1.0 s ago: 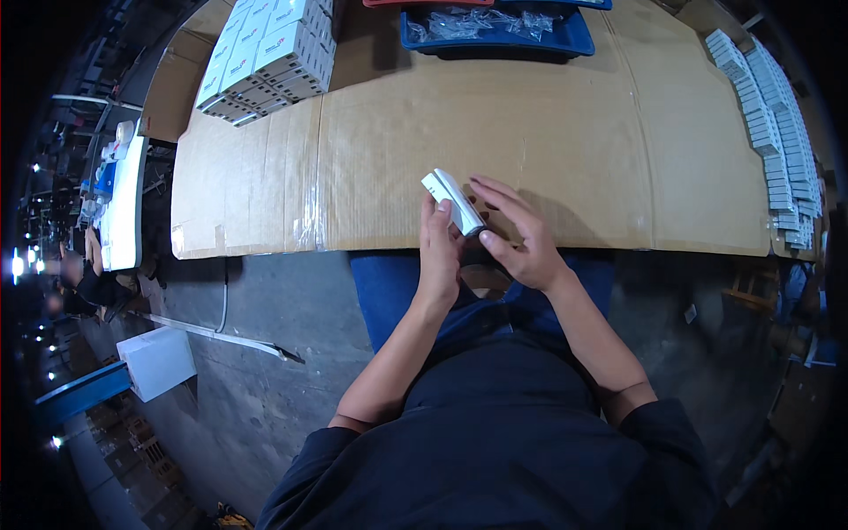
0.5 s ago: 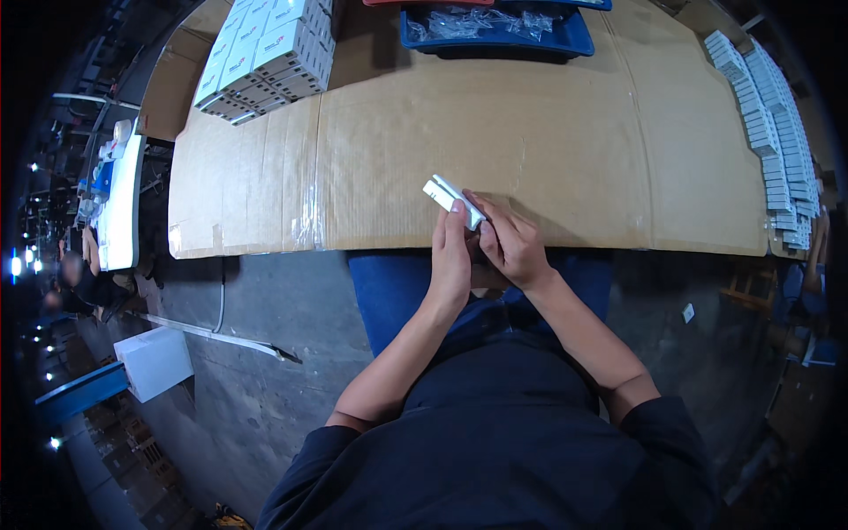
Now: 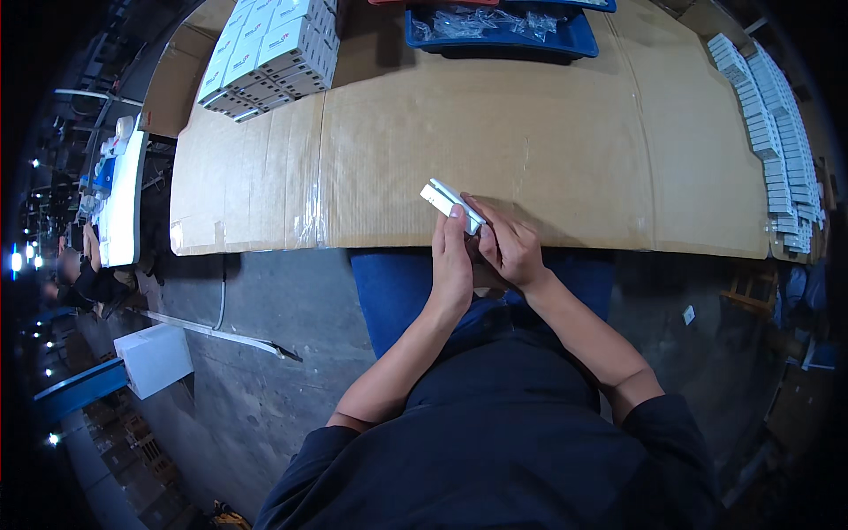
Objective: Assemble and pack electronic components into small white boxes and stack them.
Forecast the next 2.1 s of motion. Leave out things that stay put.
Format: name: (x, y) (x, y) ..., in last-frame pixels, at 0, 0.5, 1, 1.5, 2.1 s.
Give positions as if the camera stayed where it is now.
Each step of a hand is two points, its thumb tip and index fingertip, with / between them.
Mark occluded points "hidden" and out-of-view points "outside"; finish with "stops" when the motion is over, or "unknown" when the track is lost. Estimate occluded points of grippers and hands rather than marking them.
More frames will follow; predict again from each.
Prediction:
small white box: (452, 207) (457, 207) (488, 205) (471, 221) (486, 229)
left hand: (452, 205)/(474, 212) (464, 212)/(448, 184) (506, 247)/(462, 167) (476, 230)/(452, 170) (499, 266)/(475, 176)
right hand: (482, 226)/(472, 199) (495, 220)/(476, 195) (502, 209)/(491, 191) (502, 198)/(484, 190) (509, 199)/(459, 211)

